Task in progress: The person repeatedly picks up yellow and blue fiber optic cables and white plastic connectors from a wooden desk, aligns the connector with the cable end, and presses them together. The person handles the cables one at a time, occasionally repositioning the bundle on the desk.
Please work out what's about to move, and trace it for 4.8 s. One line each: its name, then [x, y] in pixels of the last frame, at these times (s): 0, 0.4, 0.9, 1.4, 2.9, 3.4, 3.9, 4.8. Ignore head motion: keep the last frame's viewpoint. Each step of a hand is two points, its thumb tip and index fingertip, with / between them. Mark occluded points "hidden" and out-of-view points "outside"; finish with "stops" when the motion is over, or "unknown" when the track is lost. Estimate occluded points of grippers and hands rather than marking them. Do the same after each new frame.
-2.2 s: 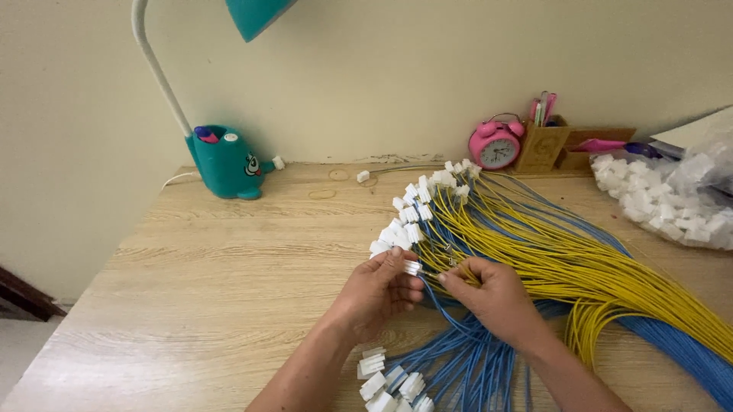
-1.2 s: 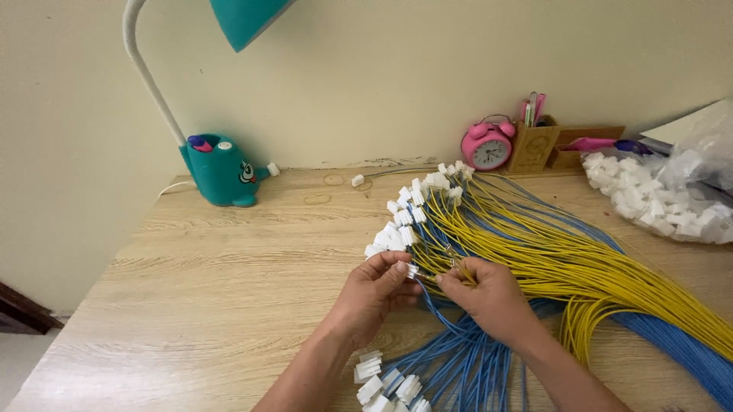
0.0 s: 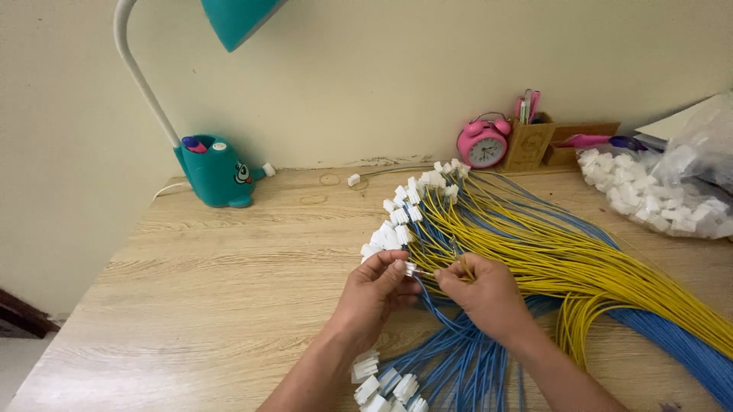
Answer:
left hand: [403, 264]/[406, 259] [405, 264]/[406, 259] [401, 265]/[403, 256] [402, 266]/[402, 255] [407, 266]/[407, 255] [406, 268]/[407, 257] [415, 273]/[412, 263] [405, 264]/[404, 257]
right hand: [437, 273]/[450, 288] [438, 273]/[454, 290] [434, 278]/[449, 290] [436, 282]/[453, 293] [438, 278]/[455, 291] [433, 276]/[453, 293] [430, 278]/[449, 295] [433, 277]/[435, 281]

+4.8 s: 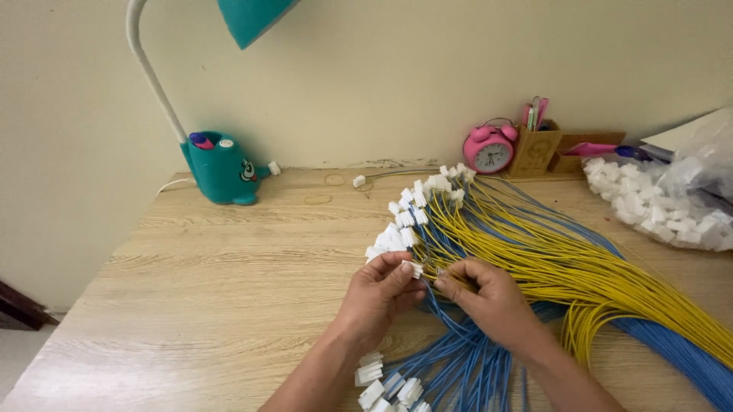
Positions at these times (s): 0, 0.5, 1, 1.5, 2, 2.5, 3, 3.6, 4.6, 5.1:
white connector on blue wire: [413, 269] [416, 272] [415, 274] [413, 269] [407, 272] [401, 273] [408, 277] [384, 282] stops
white connector on blue wire: hidden hidden hidden hidden hidden hidden [372, 361] [371, 366] [376, 362] [366, 339]
small bunch of yellow wires: [458, 280] [459, 280] [460, 283] [462, 278] [476, 270] [461, 277] [467, 278] [458, 277] stops
left hand: [411, 267]/[409, 260] [413, 270]/[410, 265] [415, 273]/[411, 267] [414, 269]/[412, 261] [411, 265]/[410, 255] [419, 261]/[423, 253] [407, 259]/[408, 259] [392, 390]/[391, 357] outside/[385, 396] [381, 347]/[385, 338]
right hand: [439, 281]/[440, 285] [441, 278]/[444, 290] [440, 279]/[442, 289] [443, 274]/[434, 273] [452, 270]/[454, 273] [442, 281]/[442, 287] [444, 274]/[440, 269] [443, 273]/[442, 280] [441, 275]/[439, 281] [443, 273]/[442, 287]

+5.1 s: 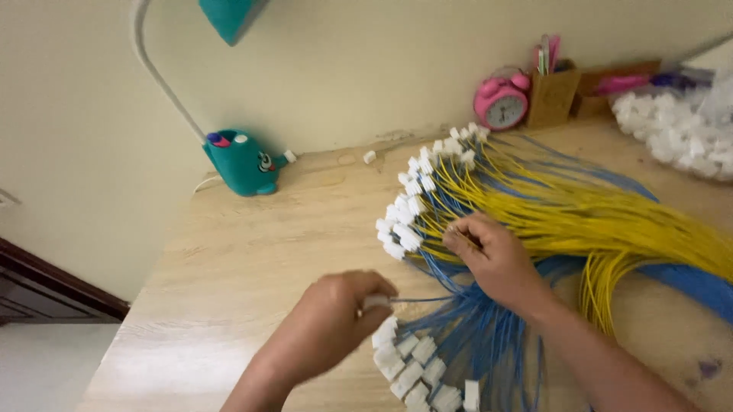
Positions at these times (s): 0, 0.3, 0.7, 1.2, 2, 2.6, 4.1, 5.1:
white connector on blue wire: [376, 302] [401, 221] [404, 223] [408, 225] [413, 227] [422, 230] [408, 238] [396, 250]
small bunch of yellow wires: [465, 238] [479, 226] [472, 239] [471, 242] [468, 243] [467, 245] [480, 227] [466, 239]
left hand: [388, 308]/[393, 300] [396, 220]/[401, 211] [393, 219]/[402, 212] [400, 219]/[408, 215] [404, 218]/[410, 216] [416, 222]/[419, 219] [404, 223]/[407, 220] [422, 228]/[419, 234]
right hand: [448, 235]/[450, 249] [462, 223]/[456, 228] [453, 237]/[450, 246] [454, 244]/[452, 251] [451, 243]/[465, 260] [447, 244]/[462, 261] [460, 227]/[455, 235] [450, 246]/[454, 249]

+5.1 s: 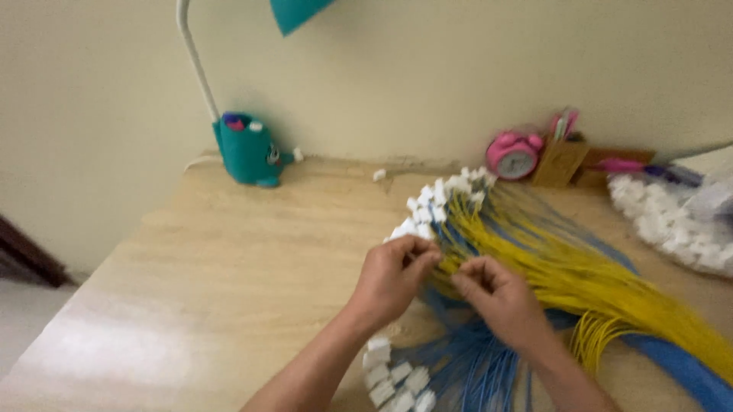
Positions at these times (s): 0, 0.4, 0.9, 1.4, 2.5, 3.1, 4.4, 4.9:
white connector on blue wire: [378, 344] [378, 344] [381, 346] [377, 316] [417, 257] stops
left hand: [437, 256]/[433, 262] [404, 289]/[401, 273] [367, 344]/[398, 336] [360, 328]/[388, 316] [414, 250]/[423, 246] stops
right hand: [457, 279]/[459, 283] [463, 265]/[457, 278] [460, 274]/[455, 281] [458, 276]/[454, 284] [457, 277]/[463, 295] [457, 282]/[461, 293] [452, 280]/[463, 297] [450, 279]/[451, 290]

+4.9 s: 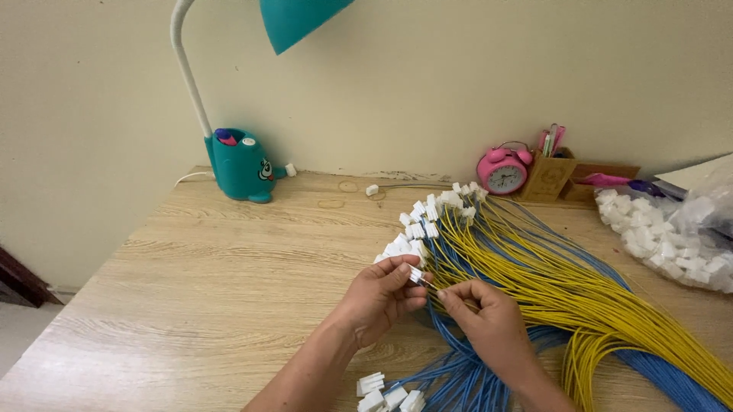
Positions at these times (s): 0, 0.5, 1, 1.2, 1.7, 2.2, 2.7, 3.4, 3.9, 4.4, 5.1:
white connector on blue wire: [415, 274] [415, 274] [415, 274] [415, 274] [418, 274] [423, 275] [421, 276] [426, 278] [428, 280] stops
left hand: [410, 268]/[416, 261] [411, 267]/[417, 262] [410, 268]/[418, 262] [410, 267]/[418, 261] [412, 266]/[419, 262] [418, 268]/[424, 261] [416, 269]/[424, 262] [420, 269]/[426, 265] [422, 271]/[429, 267] stops
right hand: [443, 295]/[444, 306] [453, 286]/[450, 300] [446, 293]/[450, 306] [447, 292]/[449, 304] [446, 290]/[453, 309] [447, 293]/[459, 313] [443, 292]/[447, 307] [444, 296]/[453, 311] [446, 294]/[446, 307] [446, 294]/[448, 309] [444, 293]/[441, 306]

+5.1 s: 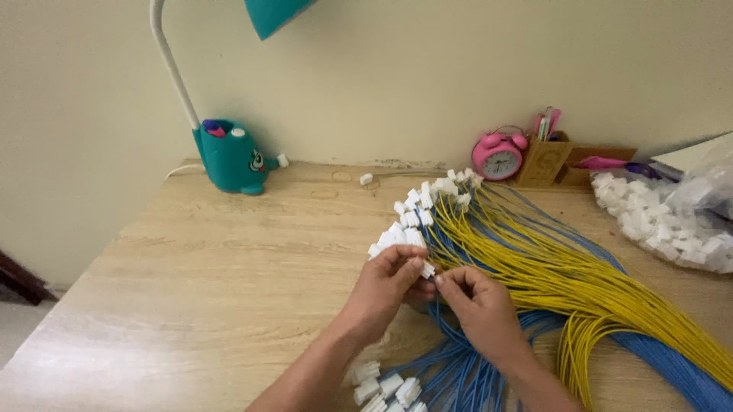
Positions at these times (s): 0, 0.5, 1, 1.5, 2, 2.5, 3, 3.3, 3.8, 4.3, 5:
white connector on blue wire: [427, 270] [413, 263] [410, 267] hidden hidden hidden hidden hidden hidden hidden hidden
white connector on blue wire: hidden [392, 381] [397, 380] [401, 275] [426, 244] [419, 250] [419, 251] stops
left hand: [421, 260]/[426, 255] [411, 255]/[412, 246] [408, 252]/[415, 246] [381, 231]/[410, 233] [420, 260]/[419, 241] [412, 241]/[421, 234] [411, 245]/[423, 238] [413, 247]/[424, 239] [410, 246]/[420, 237] stops
right hand: [441, 279]/[439, 291] [411, 364]/[409, 358] [416, 367]/[413, 364] [429, 307]/[434, 324] [440, 291]/[439, 300] [439, 290]/[446, 300] [477, 304]/[472, 312] outside outside outside outside

